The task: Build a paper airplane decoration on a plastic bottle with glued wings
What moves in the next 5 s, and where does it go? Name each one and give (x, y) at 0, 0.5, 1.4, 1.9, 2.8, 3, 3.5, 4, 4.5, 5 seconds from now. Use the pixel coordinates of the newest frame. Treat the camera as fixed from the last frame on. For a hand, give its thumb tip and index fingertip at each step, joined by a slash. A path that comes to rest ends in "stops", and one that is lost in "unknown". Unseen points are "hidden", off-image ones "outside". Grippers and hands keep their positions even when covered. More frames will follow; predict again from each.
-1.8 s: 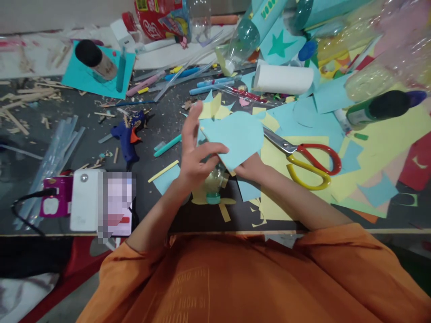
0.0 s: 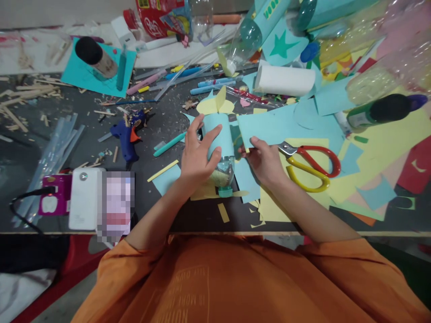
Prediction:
blue paper wing with yellow strip: (261, 127) (256, 127) (256, 127) (256, 128) (259, 127) (260, 128) (258, 128) (260, 128) (267, 129) (269, 124)
blue hot glue gun with orange trigger: (124, 135) (124, 135) (124, 135) (124, 135) (124, 135) (124, 135) (124, 135) (126, 130) (113, 90) (176, 131)
left hand: (219, 150)/(221, 129) (220, 151)/(220, 128) (221, 150)/(220, 128) (221, 151)/(218, 131) (219, 145)/(220, 125) (220, 145)/(220, 126) (212, 145)/(207, 121) (140, 131)/(120, 142) (126, 111)/(118, 116) (194, 144)/(185, 149)
right hand: (246, 138)/(251, 144) (237, 139)/(243, 154) (233, 141)/(240, 157) (232, 142)/(240, 156) (233, 139)/(241, 155) (232, 139)/(241, 155) (231, 141)/(238, 156) (234, 142)/(238, 156) (242, 140)/(245, 152) (249, 125)/(251, 149)

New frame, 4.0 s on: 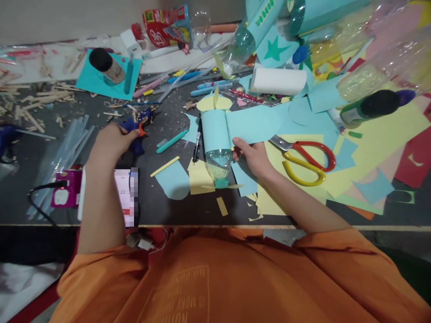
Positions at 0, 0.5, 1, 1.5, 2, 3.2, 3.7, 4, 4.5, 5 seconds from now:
blue paper wing with yellow strip: (255, 125) (261, 125) (262, 120) (259, 122) (258, 122) (259, 123) (257, 124) (256, 124) (255, 126) (253, 127)
blue hot glue gun with orange trigger: (132, 129) (121, 91) (176, 127) (185, 132) (190, 136) (190, 136) (189, 136) (188, 135) (187, 135) (184, 133)
left hand: (144, 130)/(126, 140) (132, 108)/(125, 114) (193, 139)/(185, 145) (190, 141)/(192, 148) (196, 141)/(193, 154) (195, 143)/(189, 156) (194, 143)/(189, 156) (194, 143)/(188, 155) (193, 141)/(187, 153) (192, 140)/(186, 156)
right hand: (231, 138)/(235, 152) (237, 135)/(241, 147) (244, 121)/(246, 145) (240, 131)/(242, 145) (238, 135)/(241, 149) (236, 136)/(241, 152) (236, 138)/(240, 153) (235, 138)/(244, 157) (234, 140)/(247, 159) (232, 143)/(248, 157)

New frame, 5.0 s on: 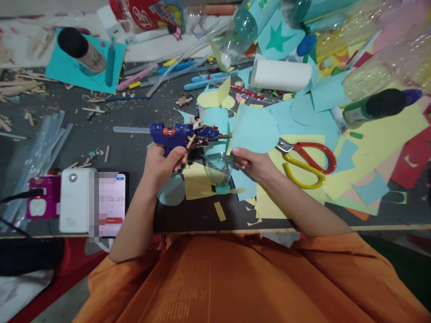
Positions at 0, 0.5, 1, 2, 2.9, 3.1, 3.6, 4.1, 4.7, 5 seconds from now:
blue paper wing with yellow strip: (255, 129) (253, 131) (252, 132) (250, 134) (248, 136) (248, 136) (247, 137) (246, 138) (270, 126) (272, 125)
blue hot glue gun with orange trigger: (177, 136) (174, 135) (172, 134) (168, 132) (162, 130) (160, 129) (157, 128) (140, 120) (124, 124) (124, 124)
left hand: (186, 144)/(180, 160) (183, 144)/(177, 160) (183, 144)/(175, 158) (180, 141)/(174, 158) (173, 137)/(168, 152) (174, 138)/(168, 153) (171, 135)/(168, 148) (146, 119)/(153, 138) (110, 129)/(105, 118) (212, 140)/(204, 119)
right hand: (232, 148)/(248, 161) (227, 154)/(246, 162) (227, 154)/(246, 161) (224, 157)/(244, 162) (223, 160)/(242, 162) (223, 161)/(241, 162) (223, 162)/(241, 165) (223, 165)/(240, 166) (251, 148)/(256, 157) (252, 148)/(260, 155)

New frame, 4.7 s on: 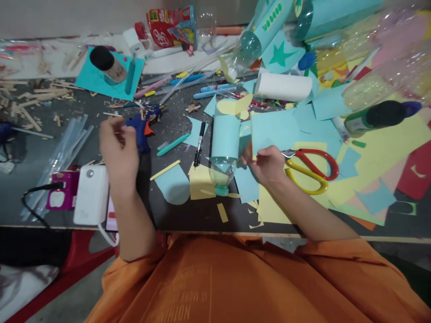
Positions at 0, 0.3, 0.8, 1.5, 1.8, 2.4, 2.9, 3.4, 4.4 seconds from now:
blue paper wing with yellow strip: (273, 132) (275, 131) (263, 130) (257, 132) stops
left hand: (127, 131)/(123, 121) (218, 143)/(211, 124) (218, 150)/(204, 126) stops
right hand: (254, 152)/(259, 160) (256, 151)/(263, 158) (244, 148)/(251, 157) (236, 151)/(244, 162) (236, 150)/(243, 163) (235, 151)/(242, 163) (236, 147)/(245, 158) (236, 149)/(241, 159) (233, 151)/(241, 159)

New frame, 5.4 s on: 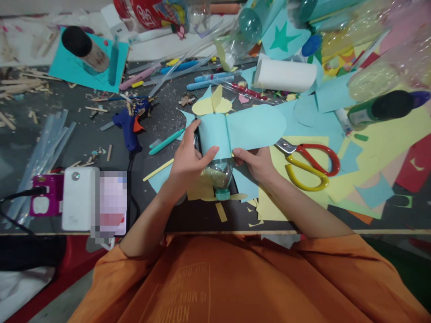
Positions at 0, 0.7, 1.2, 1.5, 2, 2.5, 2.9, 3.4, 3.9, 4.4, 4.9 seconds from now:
blue paper wing with yellow strip: (257, 127) (256, 128) (254, 128) (255, 127) (265, 124) (264, 125) (244, 122) stops
blue paper wing with yellow strip: (160, 178) (160, 178) (160, 178) (160, 178) (160, 178) (171, 186) (171, 170) (263, 144) (276, 123) (279, 124) (283, 126)
blue hot glue gun with orange trigger: (127, 123) (127, 123) (127, 123) (127, 123) (127, 123) (127, 123) (127, 123) (127, 123) (127, 123) (121, 109) (164, 134)
left hand: (216, 148)/(200, 122) (216, 148)/(201, 122) (216, 149)/(201, 122) (215, 147)/(200, 122) (163, 125)/(165, 128) (163, 169)/(168, 167) (155, 152)/(155, 147) (227, 159)/(237, 158) (121, 119)/(98, 101) (141, 129)/(122, 122) (185, 145)/(179, 139)
right hand: (230, 149)/(241, 157) (228, 150)/(239, 156) (227, 150)/(239, 158) (228, 151)/(239, 159) (248, 141)/(250, 141) (252, 136)/(250, 133) (306, 117)/(304, 113) unknown

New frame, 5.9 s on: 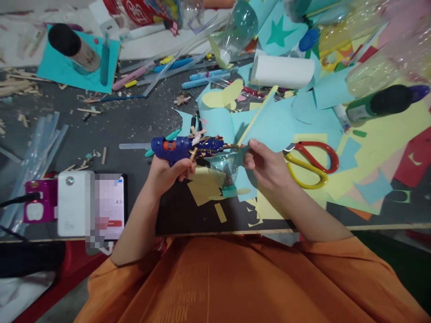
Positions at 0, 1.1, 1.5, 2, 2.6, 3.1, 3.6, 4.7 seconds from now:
blue paper wing with yellow strip: (272, 127) (272, 126) (272, 125) (270, 126) (268, 126) (266, 127) (264, 128) (261, 131)
right hand: (246, 137)/(246, 152) (248, 138)/(251, 152) (247, 139)/(250, 155) (245, 139)/(247, 154) (243, 141)/(247, 159) (240, 142)/(244, 157) (239, 143)/(245, 162) (235, 148)/(244, 164)

